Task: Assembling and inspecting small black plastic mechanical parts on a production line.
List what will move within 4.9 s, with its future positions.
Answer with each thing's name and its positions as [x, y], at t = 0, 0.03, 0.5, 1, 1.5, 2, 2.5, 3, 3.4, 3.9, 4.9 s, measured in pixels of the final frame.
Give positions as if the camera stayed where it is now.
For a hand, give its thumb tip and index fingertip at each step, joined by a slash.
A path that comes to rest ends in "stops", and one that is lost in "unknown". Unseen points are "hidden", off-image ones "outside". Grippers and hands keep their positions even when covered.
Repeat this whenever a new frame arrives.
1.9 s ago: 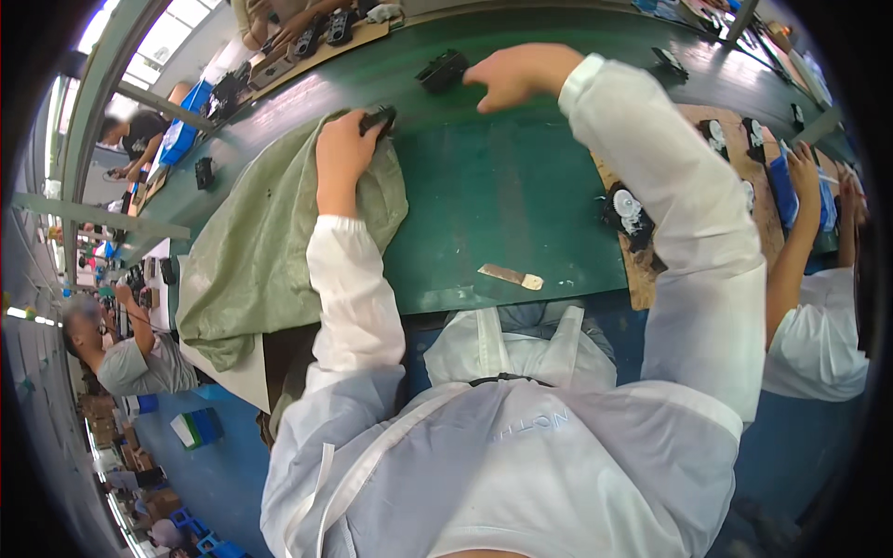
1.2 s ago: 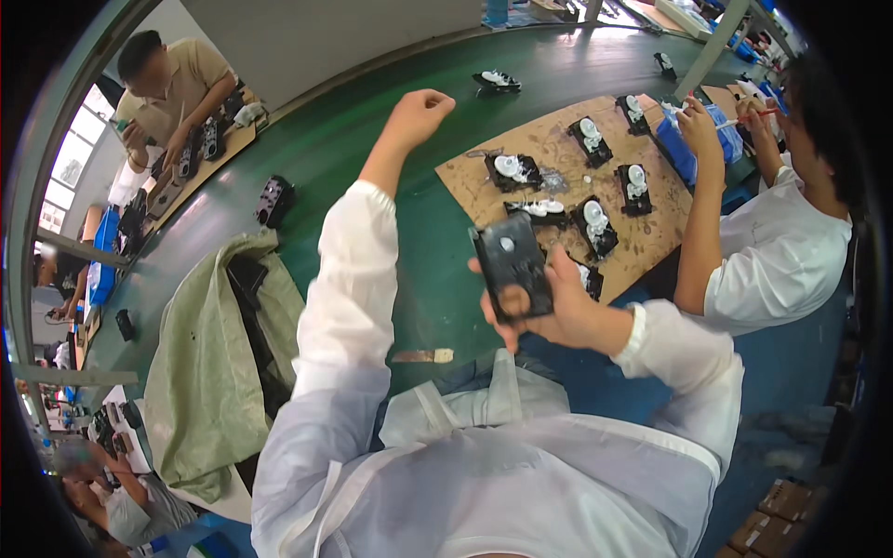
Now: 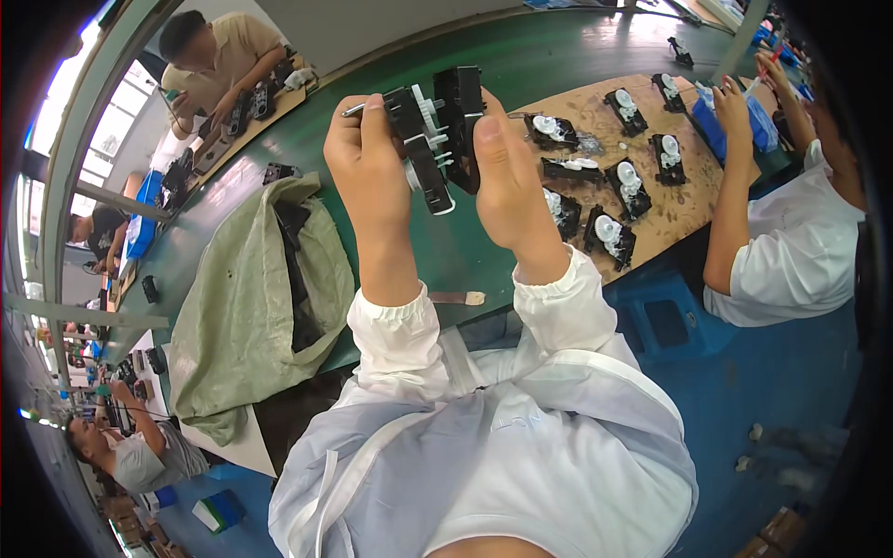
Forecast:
black plastic gearbox cover: [460, 126] [450, 129] [394, 138] [359, 150] [311, 180] [315, 168] [358, 171] [385, 136] [382, 115] [346, 139] [192, 258]
black housing with white gears: [420, 146] [416, 149] [396, 150] [383, 160] [355, 184] [336, 179] [375, 174] [390, 137] [384, 118] [347, 144] [192, 260]
left hand: [368, 99]/[386, 107] [366, 101]/[384, 109] [363, 108]/[380, 114] [365, 123]/[379, 129] [357, 146]/[370, 152] [358, 147]/[361, 139] [393, 193]/[388, 163] [383, 128]/[394, 116] [385, 97]/[377, 90] [316, 139]/[314, 133] [275, 251]/[274, 215]
right hand: [487, 122]/[466, 95] [485, 122]/[462, 96] [462, 128]/[444, 98] [454, 134]/[433, 107] [445, 151]/[423, 129] [409, 153]/[406, 118] [372, 412]/[344, 364] [296, 464]/[321, 397] [301, 418]/[319, 352] [290, 448]/[293, 376] [319, 432]/[283, 419]

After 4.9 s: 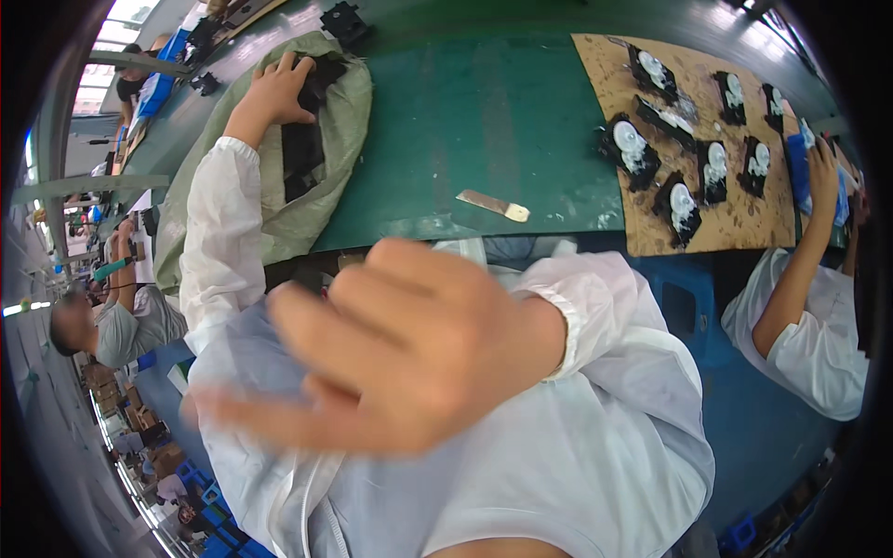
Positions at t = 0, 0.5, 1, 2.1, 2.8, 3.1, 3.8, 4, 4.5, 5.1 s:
black plastic gearbox cover: [315, 84] [301, 98] [396, 68] outside outside [350, 228] [460, 482] [498, 378] [474, 340] [481, 298]
black housing with white gears: outside outside outside outside [257, 14] [331, 199] [469, 362] [488, 319] [482, 275] [475, 287]
left hand: [299, 108]/[307, 69] [305, 121]/[298, 85] [399, 133]/[424, 50] [403, 13]/[400, 15] [290, 8]/[309, 3] [397, 68]/[419, 72] [463, 139]/[481, 147] [471, 135]/[488, 143] [481, 128]/[495, 132] [507, 130]/[517, 133]
right hand: [298, 355]/[249, 341] [385, 234]/[363, 202] [442, 74]/[394, 86] [519, 7]/outside outside [554, 83]/[527, 105] [568, 195]/[543, 153] [558, 188]/[536, 152] [576, 176]/[536, 149] [552, 189]/[544, 158]

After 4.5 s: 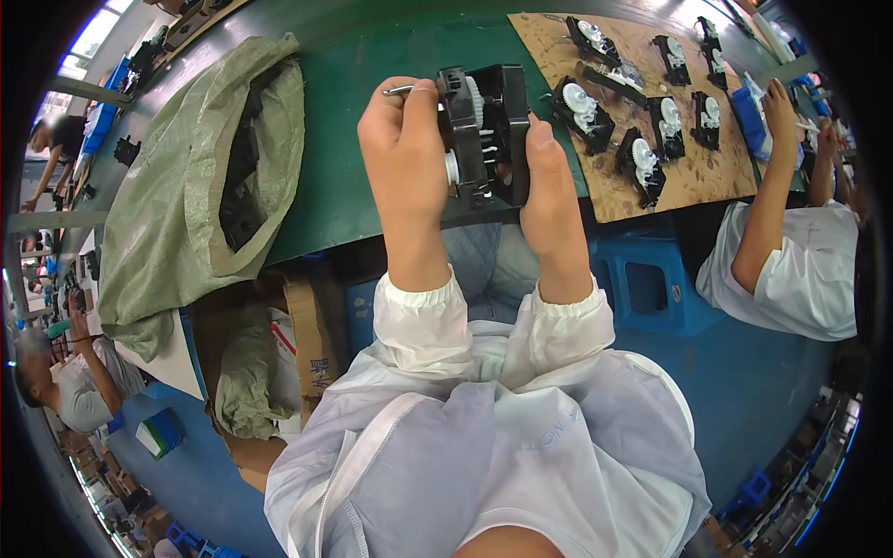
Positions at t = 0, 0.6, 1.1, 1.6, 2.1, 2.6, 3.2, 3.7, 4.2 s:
black plastic gearbox cover: [505, 133] [479, 128] [398, 5] outside stops
black housing with white gears: [465, 135] [469, 136] [394, 9] outside stops
black plastic gearbox cover: hidden hidden hidden hidden [515, 68] [603, 84] [609, 105] [548, 103] [555, 99]
black housing with white gears: hidden hidden outside outside outside outside outside [553, 62] [559, 72]
left hand: [423, 88]/[439, 93] [451, 90]/[463, 95] [317, 135]/[318, 121] [255, 143]/[246, 136] [484, 121]/[508, 101] outside outside [470, 7]/[481, 27] [486, 12]/[496, 35]
right hand: [536, 121]/[485, 108] [510, 142]/[494, 119] [421, 2]/[455, 14] [312, 67]/[322, 50] [554, 69]/[480, 51] [647, 104]/[606, 50] [636, 121]/[618, 65] [557, 113]/[570, 55] [576, 111]/[572, 56]

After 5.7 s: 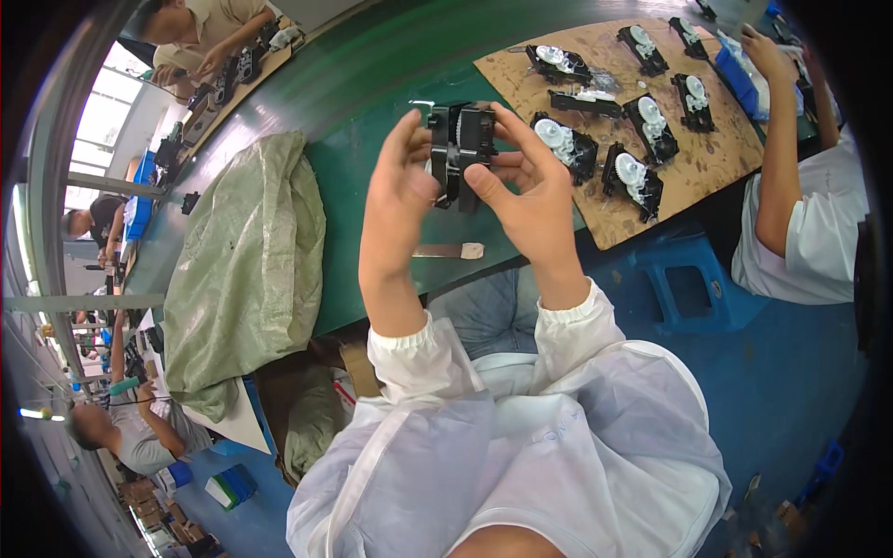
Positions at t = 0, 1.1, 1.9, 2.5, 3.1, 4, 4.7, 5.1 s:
green woven sack: [244, 265] [244, 265] [244, 265] [214, 284] [237, 275] stops
black plastic gearbox cover: [473, 151] [450, 179] [377, 103] [301, 112] [301, 112] hidden hidden hidden
black housing with white gears: [442, 153] [424, 180] [370, 110] [301, 116] [301, 116] hidden hidden hidden
black plastic gearbox cover: hidden hidden hidden [270, 259] [392, 257] [631, 222] [517, 132] [475, 184]
black housing with white gears: hidden hidden hidden outside outside outside [377, 170] [437, 198]
left hand: [420, 150]/[422, 129] [466, 231]/[431, 181] [316, 245]/[304, 230] [285, 281]/[274, 261] [364, 227]/[357, 216] [493, 27]/[486, 30] [329, 121]/[347, 120] [390, 145]/[406, 149]
right hand: [482, 164]/[487, 119] [472, 182]/[470, 132] [414, 63]/[384, 79] [293, 167]/[288, 168] [420, 220]/[384, 222] [662, 244]/[611, 181] [551, 150]/[543, 41] [511, 182]/[487, 85]

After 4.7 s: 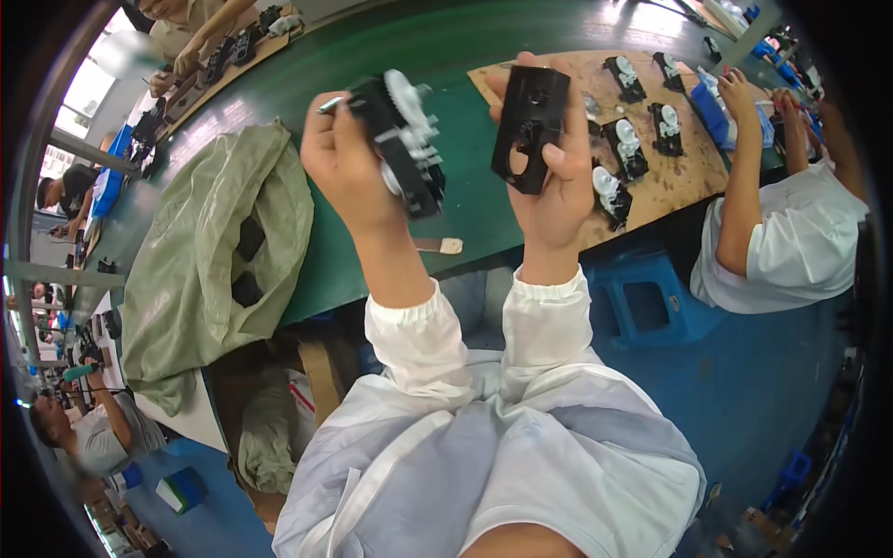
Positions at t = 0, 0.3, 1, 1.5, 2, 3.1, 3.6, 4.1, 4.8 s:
green woven sack: [212, 258] [212, 258] [212, 258] [212, 258] [212, 258] [212, 258] [212, 258] [216, 258] [208, 232]
black plastic gearbox cover: [530, 127] [490, 158] [485, 163] [482, 164] [469, 166] [444, 164] [348, 70] [214, 75] [214, 75]
black housing with white gears: [399, 144] [445, 182] [449, 174] [450, 175] [440, 176] [426, 169] [348, 75] [218, 79] [218, 79]
left hand: [350, 96]/[365, 99] [401, 129]/[414, 136] [405, 127]/[417, 135] [407, 129]/[418, 137] [396, 136]/[407, 143] [447, 216]/[413, 153] [161, 308]/[132, 300] [98, 279]/[97, 275] [135, 215]/[100, 212]
right hand: [550, 150]/[551, 58] [511, 174]/[495, 88] [504, 173]/[480, 95] [502, 172]/[474, 99] [481, 182]/[458, 112] [500, 125]/[456, 111] [377, 22]/[375, 42] [238, 140]/[242, 97] [109, 177]/[107, 166]

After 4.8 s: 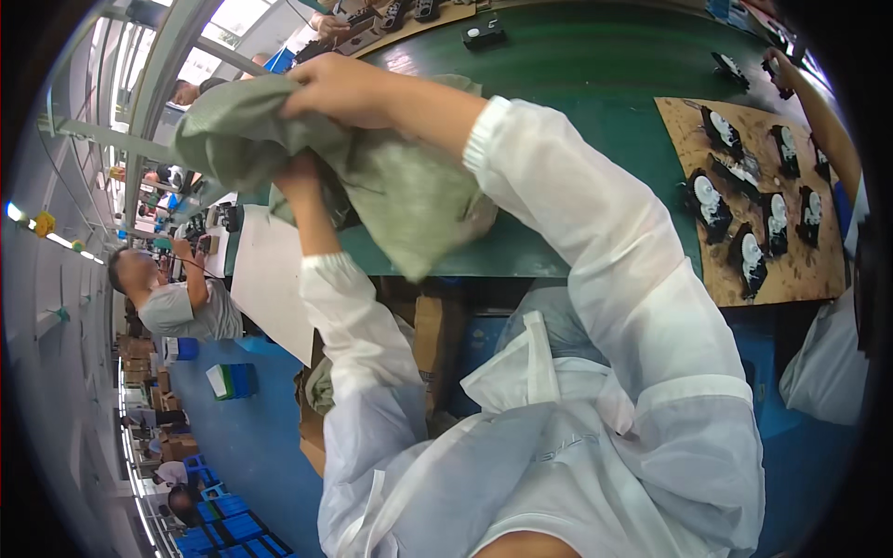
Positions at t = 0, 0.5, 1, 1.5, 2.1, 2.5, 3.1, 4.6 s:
green woven sack: [377, 167] [379, 90] [356, 101] [385, 94] [394, 135] [377, 135] [418, 131] [423, 84]
black housing with white gears: [730, 70] [730, 70] [730, 70] [730, 70] [637, 56] [619, 55] hidden [646, 112]
left hand: [305, 130]/[263, 117] [364, 168]/[339, 150] [324, 143]/[313, 127] [218, 96]/[217, 99] [262, 110]/[255, 108] [215, 94]/[217, 91] [244, 49]/[220, 48] [305, 79]/[311, 64]
right hand: [289, 87]/[284, 78] [353, 65]/[362, 51] [394, 28]/[377, 41] [413, 59]/[408, 59] [606, 63]/[574, 18] [629, 69]/[598, 37] [387, 89]/[342, 36] [487, 135]/[496, 72]

